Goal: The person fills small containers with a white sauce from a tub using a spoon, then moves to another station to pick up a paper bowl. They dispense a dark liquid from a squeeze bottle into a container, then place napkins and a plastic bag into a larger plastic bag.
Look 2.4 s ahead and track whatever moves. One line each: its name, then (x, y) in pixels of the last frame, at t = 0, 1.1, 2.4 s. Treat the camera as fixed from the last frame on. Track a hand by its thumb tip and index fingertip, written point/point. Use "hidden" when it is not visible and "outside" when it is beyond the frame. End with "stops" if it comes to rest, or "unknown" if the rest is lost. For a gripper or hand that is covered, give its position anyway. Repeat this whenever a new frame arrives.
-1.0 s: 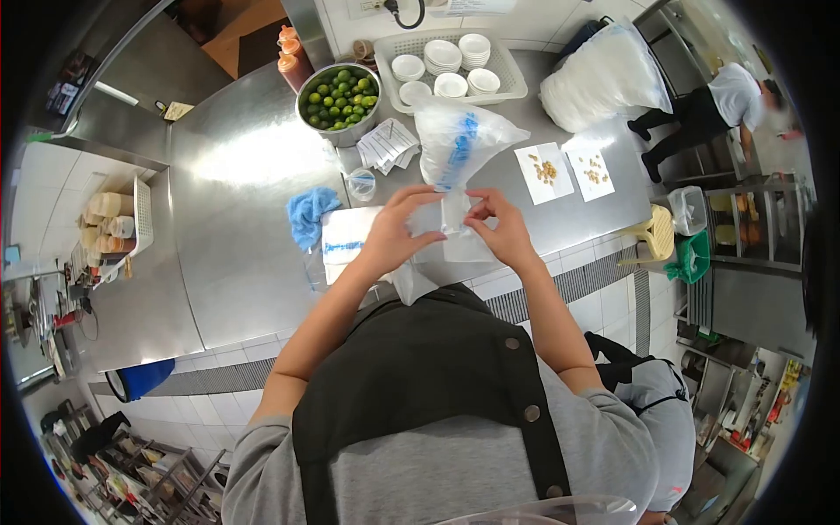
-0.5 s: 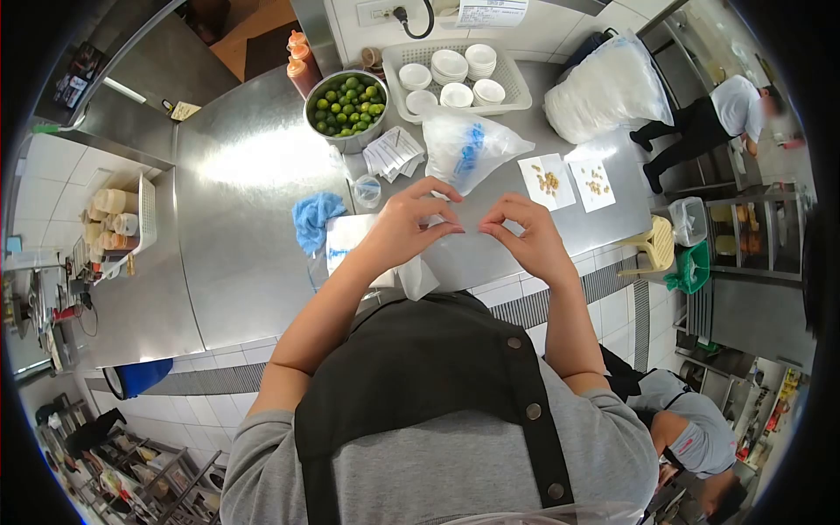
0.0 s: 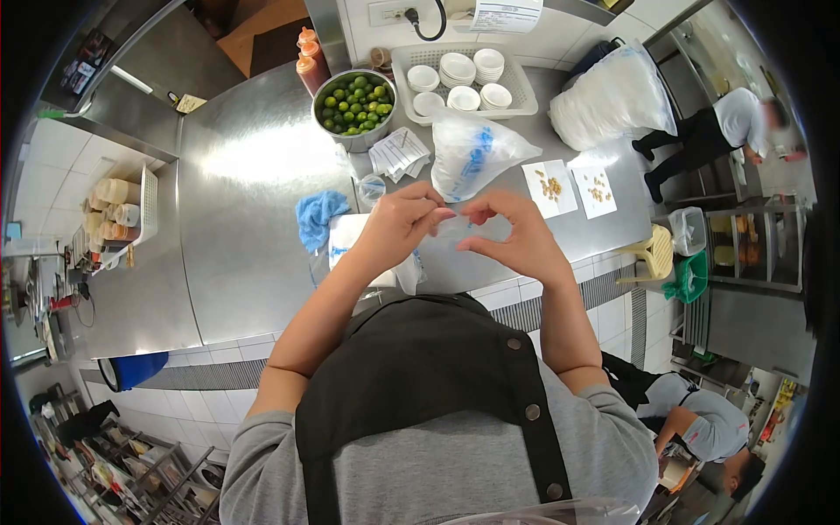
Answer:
left hand: (446, 215)/(445, 216) (450, 219)/(442, 233) (437, 163)/(440, 157)
right hand: (466, 239)/(464, 207) (472, 226)/(487, 224) (477, 163)/(480, 151)

